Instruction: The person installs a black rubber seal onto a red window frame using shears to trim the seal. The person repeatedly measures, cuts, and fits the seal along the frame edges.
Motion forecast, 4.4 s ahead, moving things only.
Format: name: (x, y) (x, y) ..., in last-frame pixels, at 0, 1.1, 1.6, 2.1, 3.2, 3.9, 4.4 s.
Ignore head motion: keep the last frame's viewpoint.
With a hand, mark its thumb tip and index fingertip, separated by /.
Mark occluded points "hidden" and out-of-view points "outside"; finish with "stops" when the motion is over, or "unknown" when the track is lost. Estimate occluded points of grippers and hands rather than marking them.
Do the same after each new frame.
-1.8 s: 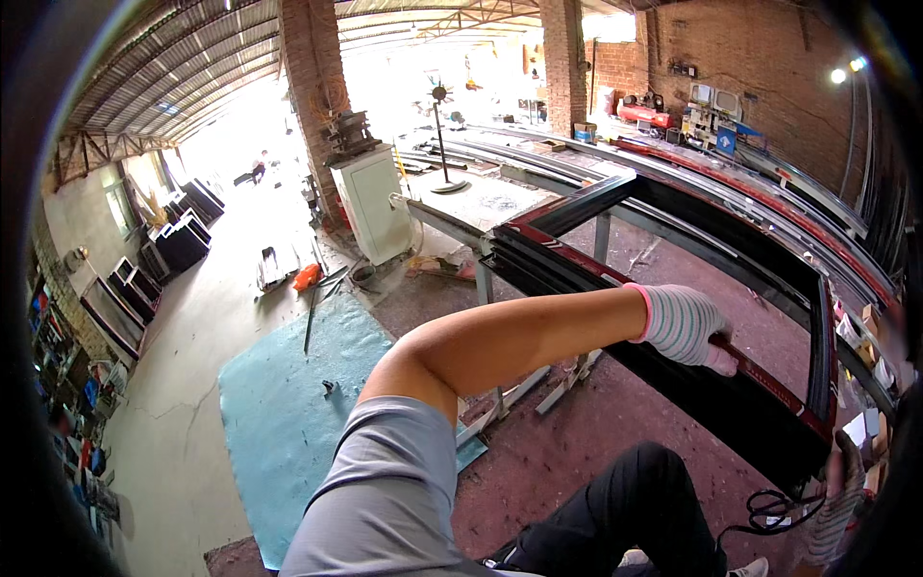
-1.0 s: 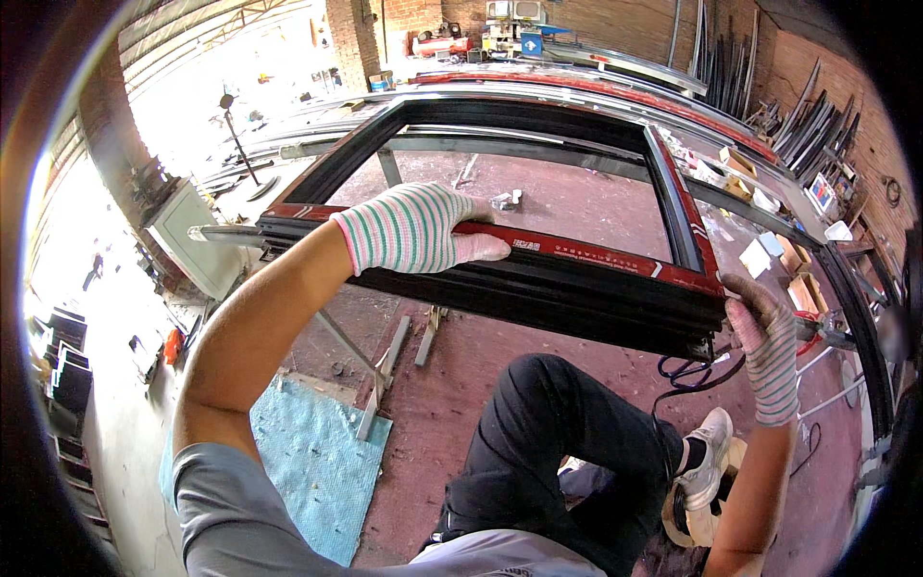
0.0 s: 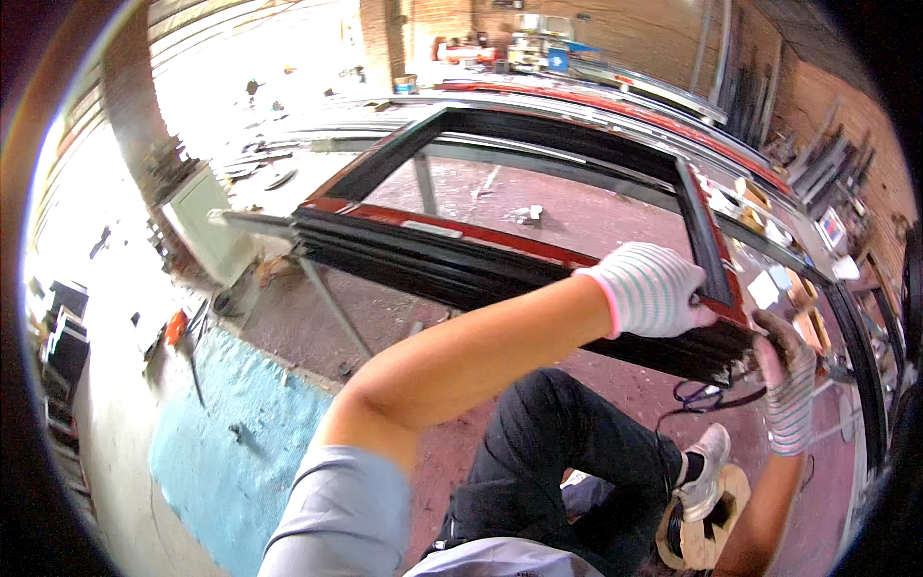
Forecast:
red and black window frame: (534, 224) (582, 244) stops
dark-handled shears: (699, 392) (699, 392) (698, 385) (687, 369) (653, 473) (704, 425) (711, 417)
black rubber seal strip: (714, 404) (734, 386) (751, 381) (704, 323) (740, 397) (745, 392) (748, 393)
left hand: (700, 314)/(670, 296) (756, 371)/(742, 363) (773, 359)/(758, 359) (780, 362)/(762, 360) (772, 356)/(755, 356) stops
right hand: (754, 333)/(751, 311) (761, 405)/(774, 381) (675, 385)/(686, 383) (687, 395)/(693, 397) (613, 479)/(624, 478) (679, 443)/(678, 447) (682, 427)/(687, 447)

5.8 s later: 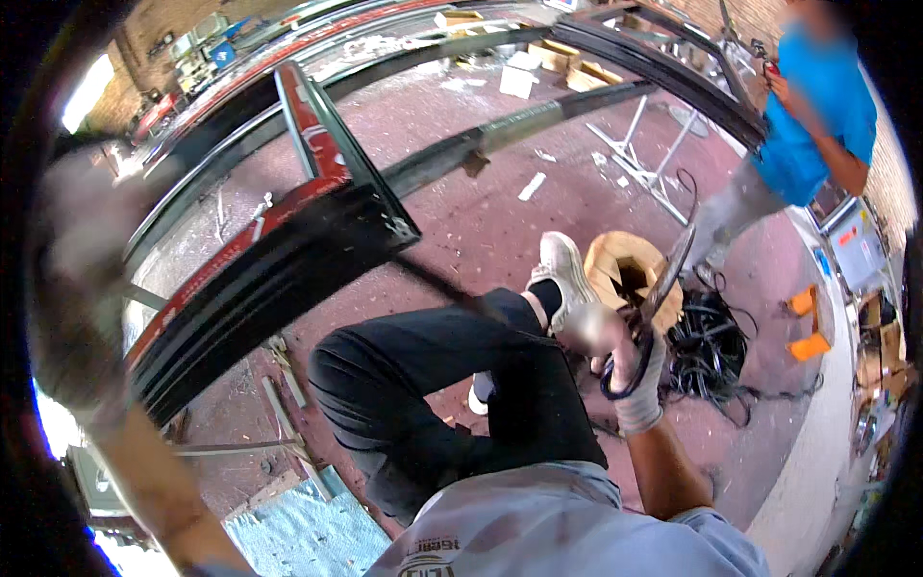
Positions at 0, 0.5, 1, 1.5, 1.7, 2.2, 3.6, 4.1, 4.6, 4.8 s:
red and black window frame: (238, 231) (238, 231) (238, 231) (213, 218) (209, 217) (213, 221) (227, 234) stops
dark-handled shears: (645, 320) (637, 328) (569, 252) (537, 230) (510, 220) (494, 262) (492, 270) stops
black rubber seal strip: (433, 281) (229, 497) (455, 442) stops
left hand: (178, 119)/(222, 138) (104, 497)/(102, 493) (271, 386)/(260, 363) (366, 218)/(366, 193) (356, 225)/(356, 196) (359, 210)/(345, 206) (355, 213)/(349, 204) stops
right hand: (608, 320)/(608, 334) (599, 327)/(599, 334) (512, 273)/(532, 264) (484, 255)/(500, 267) (464, 257)/(479, 255) (479, 304)/(489, 294) (472, 307)/(485, 308) stops

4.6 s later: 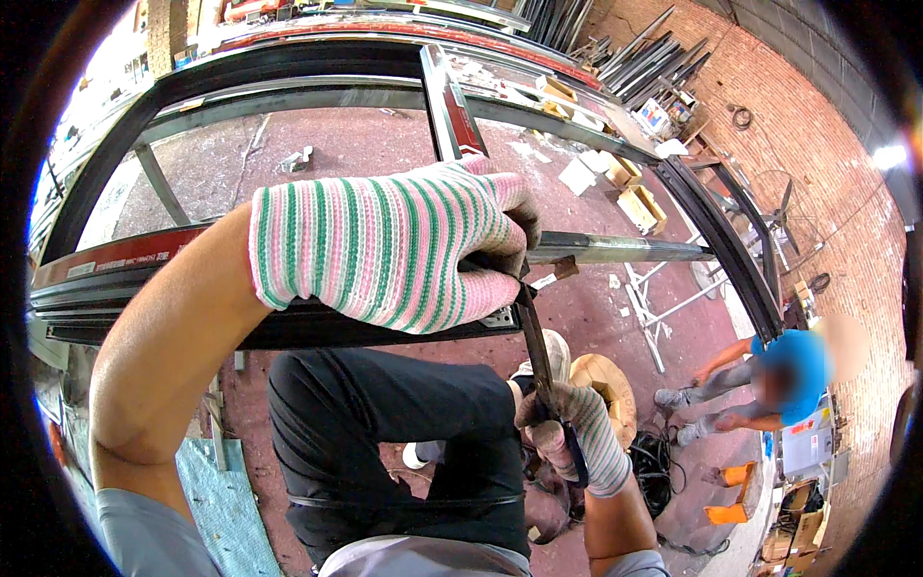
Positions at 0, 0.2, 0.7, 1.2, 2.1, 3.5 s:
red and black window frame: (281, 188) (280, 188) (280, 189) (282, 185) (285, 188) (264, 173)
dark-handled shears: (548, 387) (547, 386) (548, 386) (547, 385) (550, 385) (578, 384)
left hand: (491, 290)/(484, 272) (491, 291)/(483, 272) (493, 287)/(482, 268) (492, 288)/(477, 271) (503, 285)/(498, 252) (545, 281)/(536, 272)
right hand: (521, 423)/(526, 423) (522, 420)/(528, 418) (524, 421)/(525, 419) (524, 425)/(524, 419) (549, 395)/(538, 423) (573, 406)/(532, 392)

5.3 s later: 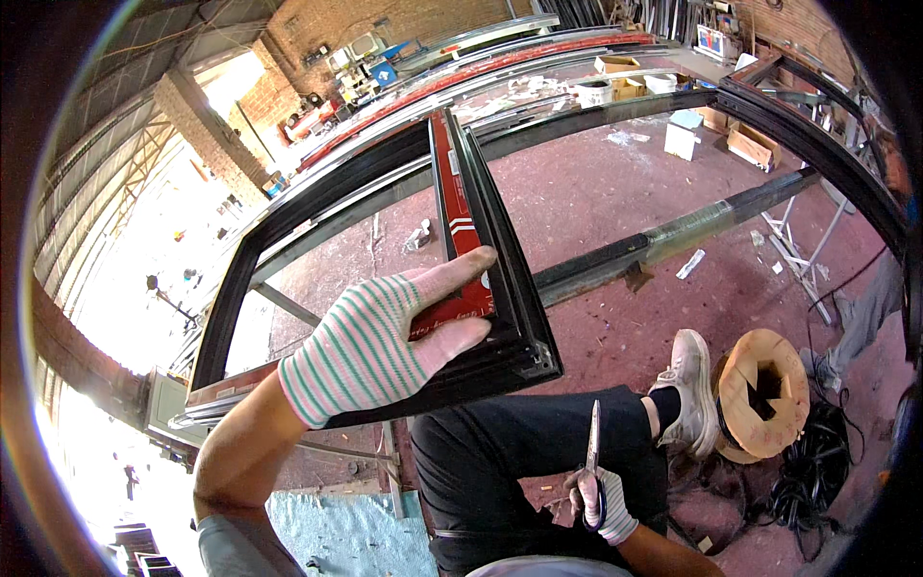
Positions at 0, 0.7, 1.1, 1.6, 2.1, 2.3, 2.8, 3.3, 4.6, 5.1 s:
red and black window frame: (361, 267) (367, 277) (358, 283) (350, 273) (448, 260) (463, 250) (465, 277) stops
dark-handled shears: (593, 464) (598, 464) (604, 467) (609, 466) (707, 474) (698, 467) (604, 491) (531, 530) (770, 424) (765, 437)
black rubber seal strip: hidden hidden hidden hidden hidden hidden hidden (473, 566) (589, 501) (655, 490)
left hand: (474, 328)/(476, 262) (446, 344)/(428, 258) (323, 375)/(323, 337) (353, 321)/(353, 328) (351, 362)/(364, 353) (279, 326)/(318, 320) (364, 483)/(348, 457) (497, 559)/(494, 547) (346, 491)/(337, 466) (362, 474)/(354, 454)
right hand: (576, 475)/(569, 489) (589, 474)/(573, 487) (596, 475)/(581, 486) (595, 473)/(581, 484) (692, 477)/(665, 468) (667, 463)/(658, 470) (572, 515)/(581, 506) (526, 559)/(535, 537) (762, 441)/(770, 430) (762, 451)/(768, 454)

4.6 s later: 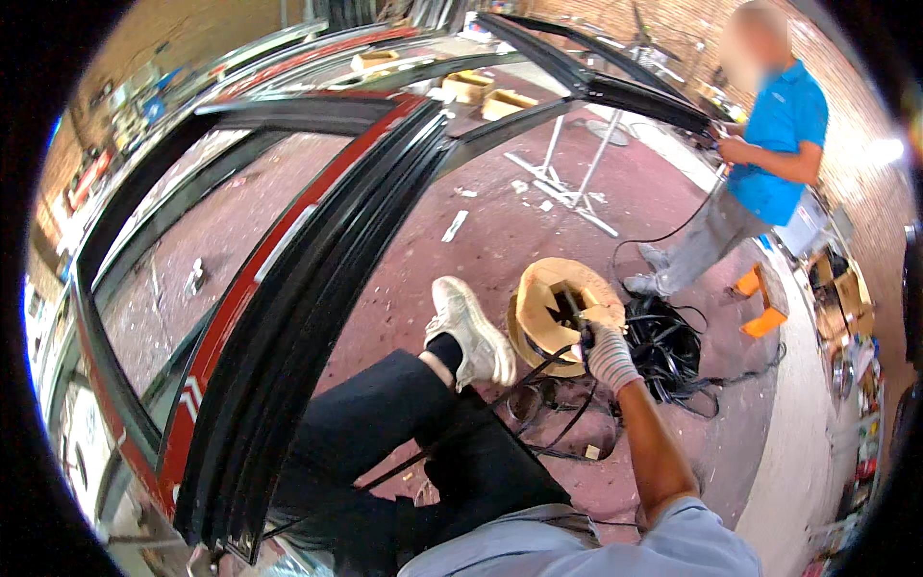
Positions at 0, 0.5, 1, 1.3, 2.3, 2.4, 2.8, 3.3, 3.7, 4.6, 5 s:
dark-handled shears: (580, 325) (584, 338) (540, 387) (491, 448) (449, 503) (448, 504) (447, 506) (437, 511) (437, 512) (440, 512) (450, 509)
black rubber seal strip: (425, 454) (479, 418) (459, 463) (419, 513) (391, 480) stops
left hand: (231, 558)/(209, 537) (231, 534)/(214, 518) (254, 549)/(257, 538) (367, 503)/(385, 504) (392, 490)/(407, 490) stops
right hand: (580, 342)/(583, 330) (585, 350)/(594, 350) (514, 396)/(526, 382) (483, 462)/(487, 446) (482, 521)/(488, 518) (479, 520)/(489, 518) (476, 527)/(497, 518) (470, 532)/(486, 524) (472, 531)/(486, 529) (468, 528)/(493, 528) (479, 533)/(497, 527)

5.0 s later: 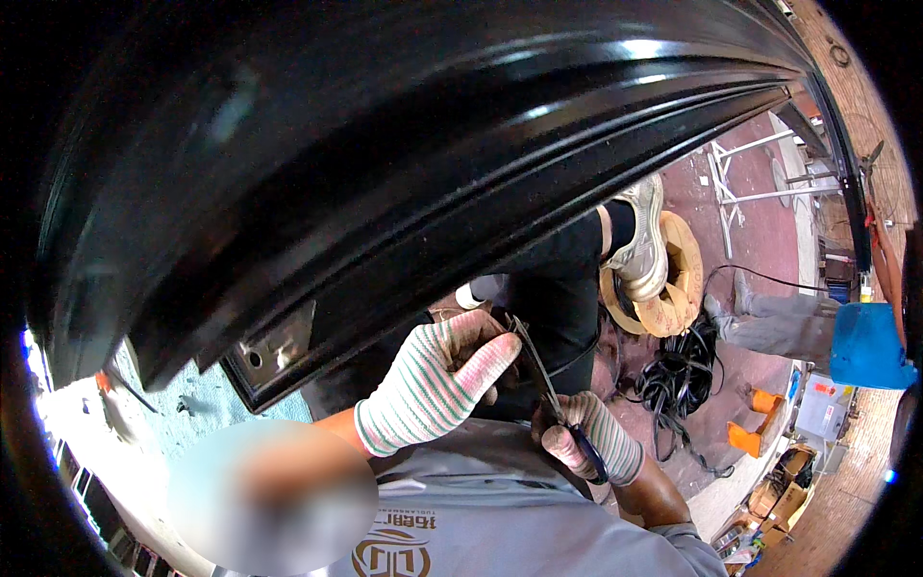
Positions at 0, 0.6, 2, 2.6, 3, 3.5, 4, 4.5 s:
dark-handled shears: (554, 401) (561, 390) hidden hidden (644, 136) (676, 122) hidden hidden
black rubber seal strip: (508, 323) (515, 323) (509, 381) (510, 382) (509, 375) (498, 316) (743, 325) (122, 88)
left hand: (509, 343)/(517, 341) (510, 335)/(514, 342) (523, 390)/(534, 377) (515, 383)/(515, 377) (511, 373)/(521, 363) (451, 311)/(450, 286) (328, 289)/(339, 271) unknown
right hand: (528, 435)/(538, 434) (550, 420)/(536, 424) (504, 186)/(501, 157) (577, 126)/(594, 111) (569, 149)/(608, 129) (505, 343)/(496, 300) (827, 353)/(858, 289) unknown

